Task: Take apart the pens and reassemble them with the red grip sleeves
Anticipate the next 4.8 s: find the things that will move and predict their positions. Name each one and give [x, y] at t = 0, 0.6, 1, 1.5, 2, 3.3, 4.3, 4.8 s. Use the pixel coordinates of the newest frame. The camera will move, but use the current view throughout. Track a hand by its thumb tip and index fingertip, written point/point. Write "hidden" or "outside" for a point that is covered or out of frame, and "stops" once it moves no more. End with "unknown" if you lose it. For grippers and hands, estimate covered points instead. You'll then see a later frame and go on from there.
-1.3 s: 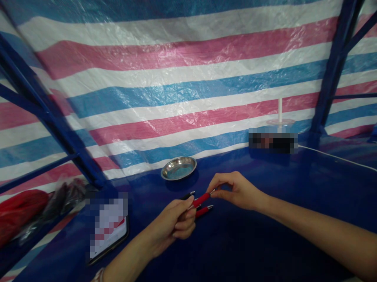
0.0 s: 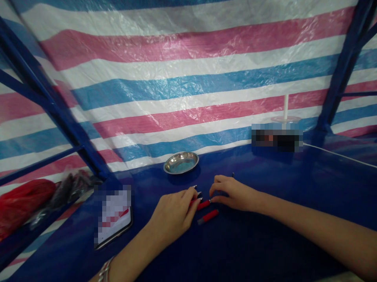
red grip pen barrel: [209, 216] [209, 216] [209, 216] [209, 216] [209, 216] [209, 216] [216, 229] [213, 215]
red grip pen barrel: [203, 205] [204, 198] [204, 194] [204, 193] [204, 192] [205, 193] [209, 206] [211, 209]
silver pen tip: [211, 201] [212, 194] [212, 191] [213, 186] [213, 187] [214, 188] hidden hidden
left hand: [199, 202]/[196, 204] [199, 203]/[196, 204] [198, 200]/[196, 202] [198, 199]/[196, 202] [198, 200]/[197, 203] [198, 199]/[197, 206] [218, 243]/[214, 205] [207, 220]/[209, 219]
right hand: [213, 201]/[211, 199] [215, 193]/[212, 195] [212, 189]/[211, 191] [211, 193]/[210, 189] [210, 193]/[212, 186] [214, 192]/[213, 190] [226, 172]/[225, 172] [230, 177]/[228, 177]

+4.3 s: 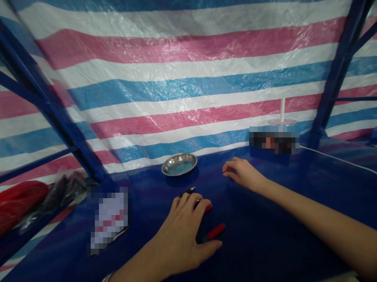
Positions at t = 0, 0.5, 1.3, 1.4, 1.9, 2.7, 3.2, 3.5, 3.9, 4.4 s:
red grip pen barrel: [215, 232] [212, 217] [211, 217] [210, 216] [209, 215] [207, 216] [208, 225] [209, 231] [206, 227] [203, 221]
red grip pen barrel: [208, 208] [211, 212] [209, 212] [209, 212] [206, 212] [205, 211] [202, 212] stops
red grip pen barrel: hidden hidden hidden hidden hidden hidden [190, 207] [190, 206] [195, 196] [196, 196]
silver pen tip: hidden hidden hidden hidden hidden hidden [199, 203] [198, 201] [203, 188] [204, 189]
left hand: [217, 245]/[214, 207] [206, 222]/[208, 221] [203, 224]/[209, 217] [202, 223]/[209, 216] [201, 222]/[204, 213] [198, 213]/[200, 207] [185, 210]/[182, 209] [184, 210]/[184, 210] [188, 203]/[188, 203] [191, 204]/[189, 205]
right hand: [225, 173]/[223, 174] [228, 179]/[227, 179] [224, 179]/[222, 176] [221, 183]/[218, 179] [216, 196]/[210, 194] [214, 207]/[204, 203] [214, 216]/[205, 203] [218, 234]/[210, 217] [217, 228]/[212, 221] [217, 227]/[211, 216]

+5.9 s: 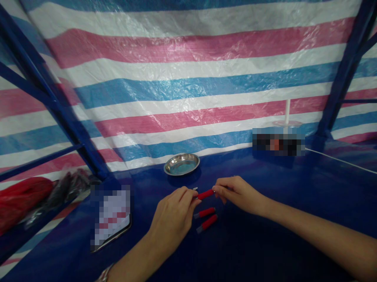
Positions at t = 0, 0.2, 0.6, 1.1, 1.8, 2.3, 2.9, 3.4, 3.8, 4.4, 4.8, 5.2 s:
red grip pen barrel: [204, 194] [205, 194] [204, 193] [195, 192] [202, 209] stops
black grip pen barrel: [194, 199] [194, 199] [194, 199] [194, 199] [194, 199] [193, 200] [204, 195] stops
silver pen tip: [200, 196] [200, 196] [200, 196] [200, 196] [200, 196] [200, 196] [212, 191] [213, 190] [214, 190] [214, 190] [214, 191] hidden
left hand: [197, 199]/[198, 199] [197, 199]/[198, 198] [197, 201]/[199, 196] [187, 196]/[190, 190] [196, 206]/[197, 207] [186, 204]/[188, 201] [195, 201]/[199, 197] stops
right hand: [213, 188]/[220, 201] [211, 195]/[213, 192] [212, 191]/[215, 189] [228, 181]/[224, 182] [230, 182]/[228, 184] [231, 182]/[228, 182] [212, 192]/[216, 199] [213, 195]/[212, 193] stops

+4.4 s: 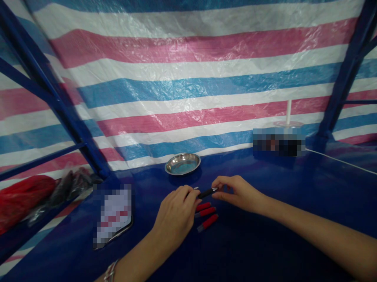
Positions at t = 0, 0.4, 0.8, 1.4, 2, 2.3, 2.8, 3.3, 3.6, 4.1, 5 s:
black grip pen barrel: [206, 193] [206, 194] [206, 194] [195, 195] [195, 203] stops
black grip pen barrel: [192, 191] [192, 191] [192, 191] [192, 191] [190, 192] [189, 193] [205, 194] stops
silver pen tip: [196, 188] [196, 188] [196, 188] [196, 188] [196, 189] [195, 189] [213, 192] [213, 189] [215, 189] stops
left hand: [197, 201]/[201, 195] [196, 201]/[200, 196] [197, 201]/[201, 195] [186, 199]/[189, 197] [184, 196]/[186, 191] [182, 199]/[182, 197] [195, 201]/[196, 198] [195, 198]/[197, 197] [195, 198]/[197, 197] [196, 198]/[199, 196] [202, 194]/[201, 185]
right hand: [214, 196]/[213, 193] [215, 193]/[212, 192] [214, 193]/[214, 192] [225, 183]/[219, 184] [228, 186]/[224, 188] [228, 186]/[224, 183] [212, 192]/[214, 200] [214, 190]/[216, 195] [214, 194]/[213, 187] [213, 193]/[215, 190] [219, 190]/[215, 191]

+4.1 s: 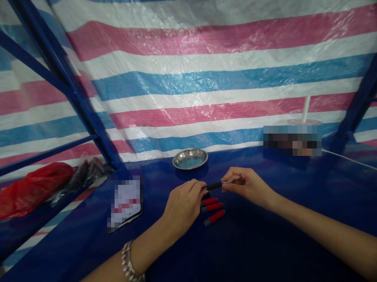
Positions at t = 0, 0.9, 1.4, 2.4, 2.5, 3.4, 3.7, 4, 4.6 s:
red grip pen barrel: [216, 217] [216, 217] [216, 217] [218, 213] [219, 215] [214, 210] [214, 203] stops
red grip pen barrel: [213, 207] [213, 207] [213, 207] [214, 206] [214, 206] [215, 204] [217, 200] stops
red grip pen barrel: [209, 201] [209, 201] [209, 201] [209, 200] [210, 201] [209, 199] [214, 197] [214, 197] [214, 192]
black grip pen barrel: [214, 186] [216, 187] [202, 178] [207, 191] [209, 192] [206, 193] stops
silver pen tip: [224, 183] [226, 183] [227, 176] hidden hidden hidden hidden hidden hidden
left hand: [204, 191]/[207, 190] [211, 188]/[210, 179] [195, 182]/[198, 177] [217, 218]/[211, 192] [217, 217]/[213, 195] [210, 215]/[212, 199] [212, 217]/[212, 210] [213, 217]/[208, 214] [209, 200]/[206, 201]
right hand: [221, 187]/[223, 185] [228, 185]/[224, 185] [232, 176]/[228, 178] [234, 184]/[231, 179] [233, 184]/[232, 178] [240, 182]/[237, 177] [238, 183]/[236, 181] [239, 178]/[237, 178] [226, 186]/[224, 182]

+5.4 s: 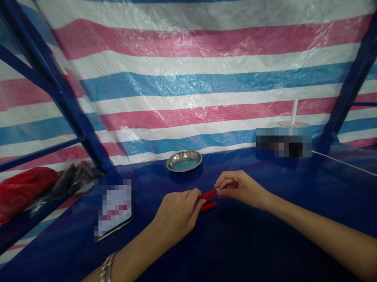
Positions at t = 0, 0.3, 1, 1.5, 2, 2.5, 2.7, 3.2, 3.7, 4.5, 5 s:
red grip pen barrel: [208, 204] [208, 204] [208, 204] [208, 204] [208, 204] [208, 204] [208, 204] [207, 205] [210, 205] [209, 196] [208, 195]
red grip pen barrel: [208, 194] [208, 194] [207, 192] [207, 192] [189, 182] [193, 194] [195, 192] [195, 192] [195, 192] hidden hidden
left hand: [202, 201]/[200, 203] [201, 200]/[200, 202] [200, 198]/[199, 199] [201, 199]/[199, 199] [185, 187]/[183, 187] [188, 192]/[186, 193] [198, 200]/[196, 199] [207, 213]/[200, 210] [206, 220]/[204, 215] [204, 203]/[200, 205] [203, 202]/[201, 203]
right hand: [216, 195]/[217, 191] [215, 190]/[216, 195] [217, 187]/[220, 195] [216, 192]/[216, 192] [220, 181]/[219, 181] [227, 183]/[224, 179] [227, 185]/[225, 183] [225, 186]/[223, 185] [223, 184]/[219, 184] [219, 189]/[217, 186] [218, 194]/[216, 190]

